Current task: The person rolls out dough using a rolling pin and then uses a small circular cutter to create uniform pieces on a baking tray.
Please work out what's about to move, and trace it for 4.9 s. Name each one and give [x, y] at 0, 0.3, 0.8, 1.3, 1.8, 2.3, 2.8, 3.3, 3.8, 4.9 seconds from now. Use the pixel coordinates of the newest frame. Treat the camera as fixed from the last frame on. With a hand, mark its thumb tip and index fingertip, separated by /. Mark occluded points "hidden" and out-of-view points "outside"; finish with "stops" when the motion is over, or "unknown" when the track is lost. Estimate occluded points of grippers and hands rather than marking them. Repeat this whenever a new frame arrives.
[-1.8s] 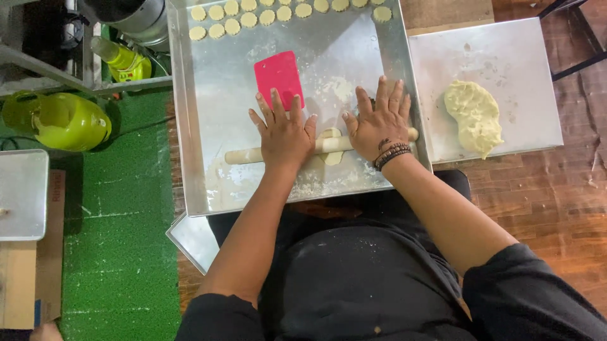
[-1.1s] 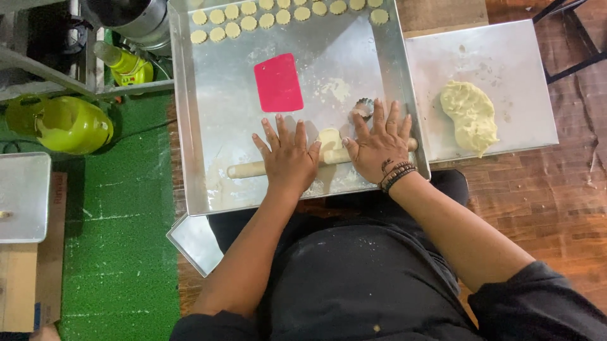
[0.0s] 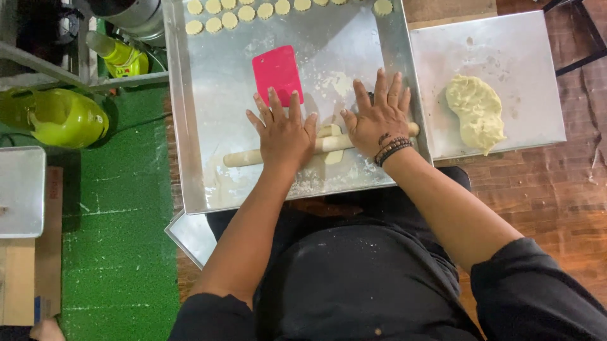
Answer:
wooden rolling pin: [322, 145] [321, 135] [318, 125] [319, 130] [320, 139] [320, 146] [322, 151] [323, 158] [325, 170] [327, 178]
round fluted metal cutter: [370, 99] [370, 99] [370, 99] [370, 99] [370, 99] [370, 99] [370, 99] [370, 99] [370, 99] [331, 142]
left hand: [314, 115]/[294, 96] [306, 93]/[286, 74] [300, 76]/[286, 57] [302, 84]/[287, 70] [306, 104]/[291, 87] [311, 119]/[296, 102] [314, 128]/[299, 113] [319, 139]/[301, 123] [325, 170]/[308, 141] [322, 178]/[314, 173]
right hand: [343, 111]/[358, 84] [343, 87]/[356, 62] [345, 63]/[355, 53] [344, 77]/[354, 58] [344, 99]/[358, 74] [344, 116]/[356, 90] [345, 125]/[357, 98] [345, 135]/[358, 109] [351, 163]/[373, 119] [331, 155]/[329, 126]

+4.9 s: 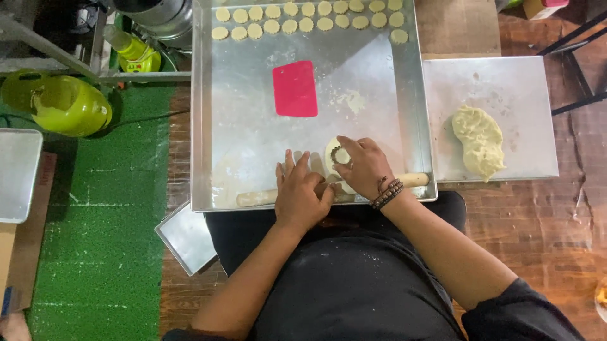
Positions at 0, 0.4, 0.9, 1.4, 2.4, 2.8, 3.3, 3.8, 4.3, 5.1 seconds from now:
wooden rolling pin: [334, 189] [334, 189] [334, 189] [335, 189] [332, 160] [331, 155] [332, 160] [331, 151] [332, 154] [331, 148]
left hand: [331, 188]/[323, 183] [305, 133]/[295, 132] [315, 102]/[278, 76] [314, 200]/[309, 187] [314, 158]/[305, 153] [314, 138]/[301, 124] [316, 151]/[304, 135] [311, 131]/[299, 114] [313, 138]/[301, 121] [313, 124]/[298, 110]
right hand: [338, 168]/[339, 140] [340, 159]/[352, 135] [357, 158]/[359, 138] [379, 192]/[369, 177] [372, 169]/[368, 146] [362, 145]/[361, 124] [362, 156]/[365, 133] [360, 129]/[365, 111] [362, 137]/[367, 118] [361, 122]/[368, 104]

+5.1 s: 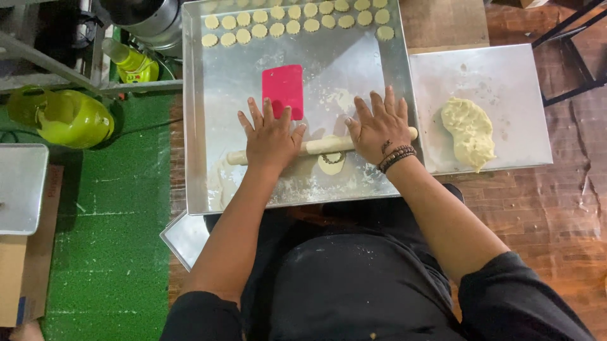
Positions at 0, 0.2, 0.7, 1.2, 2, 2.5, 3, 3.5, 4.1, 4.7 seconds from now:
wooden rolling pin: [322, 146] [323, 154] [324, 164] [325, 188] stops
round fluted metal cutter: [332, 156] [332, 156] [332, 156] [332, 156] [331, 153] [343, 148] [353, 143] [363, 138] stops
flattened oval dough piece: [331, 156] [331, 156] [331, 156] [331, 156] [331, 156] [331, 156] [325, 156] [366, 164] stops
left hand: [303, 123]/[288, 110] [305, 139]/[290, 123] [310, 160]/[295, 144] [305, 170]/[299, 156] [306, 177]/[297, 161] [307, 176]/[297, 162] [306, 175]/[296, 163] [307, 173]/[297, 164] [292, 101]/[259, 91] [298, 107]/[258, 90]
right hand: [350, 119]/[358, 101] [353, 137]/[359, 118] [353, 156]/[362, 140] [349, 156]/[342, 142] [328, 164]/[331, 135] [340, 145]/[336, 134] [333, 144]/[333, 144] [385, 152]/[376, 148] [358, 161]/[370, 149] [362, 161]/[371, 149]

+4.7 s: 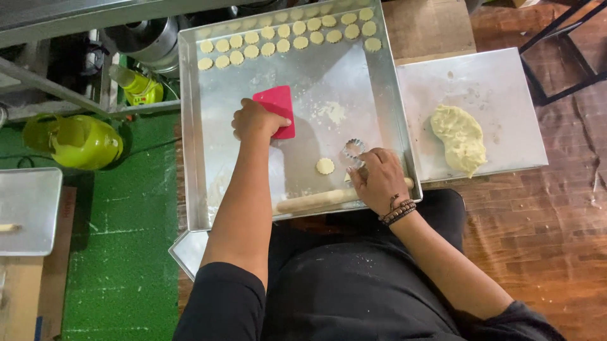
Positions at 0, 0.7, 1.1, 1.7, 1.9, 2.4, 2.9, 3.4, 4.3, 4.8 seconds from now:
pink plastic dough scraper: [275, 112] [279, 113] [290, 135] [299, 162] [297, 166] [305, 157] [315, 140] [326, 50] [327, 63] [341, 59]
small fluted dough disc: [325, 166] [325, 166] [325, 166] [325, 166] [325, 166] [324, 165] [332, 149] [346, 61] [337, 48] [353, 48]
left hand: [289, 121]/[250, 108] [287, 119]/[251, 93] [291, 137]/[270, 129] [303, 163]/[279, 159] [300, 167]/[278, 167] [306, 159]/[287, 161] [310, 140]/[300, 146] [320, 57]/[311, 62] [329, 63]/[316, 61] [343, 61]/[330, 57]

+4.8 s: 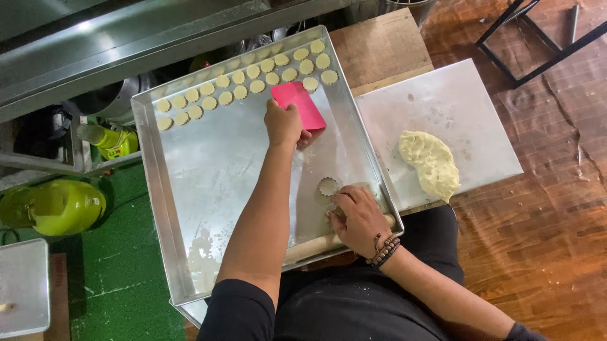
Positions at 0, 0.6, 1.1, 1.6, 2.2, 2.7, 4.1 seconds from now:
pink plastic dough scraper: [298, 106] [260, 156] [237, 173] stops
flattened oval dough piece: [332, 214] [390, 176] [439, 143] hidden hidden hidden hidden
left hand: [300, 108]/[287, 102] [254, 158]/[250, 157] [210, 189]/[192, 185] [280, 221]/[270, 208] [293, 229]/[284, 215] [294, 230]/[288, 219] [292, 238]/[286, 222]
right hand: [334, 216]/[332, 199] [327, 218]/[323, 206] [437, 146]/[437, 134] [408, 151]/[424, 145] [436, 138]/[428, 124] [428, 129]/[423, 127] [455, 120]/[445, 125]

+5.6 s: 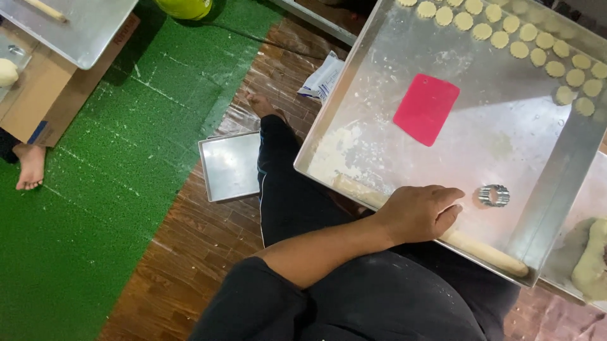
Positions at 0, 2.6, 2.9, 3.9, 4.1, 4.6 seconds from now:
small lump of dough: hidden hidden [499, 221] [559, 268] hidden hidden
left hand: [456, 208]/[461, 195] [456, 204]/[462, 190] [505, 215]/[515, 193] [577, 295]/outside [582, 328]/outside [586, 274]/outside

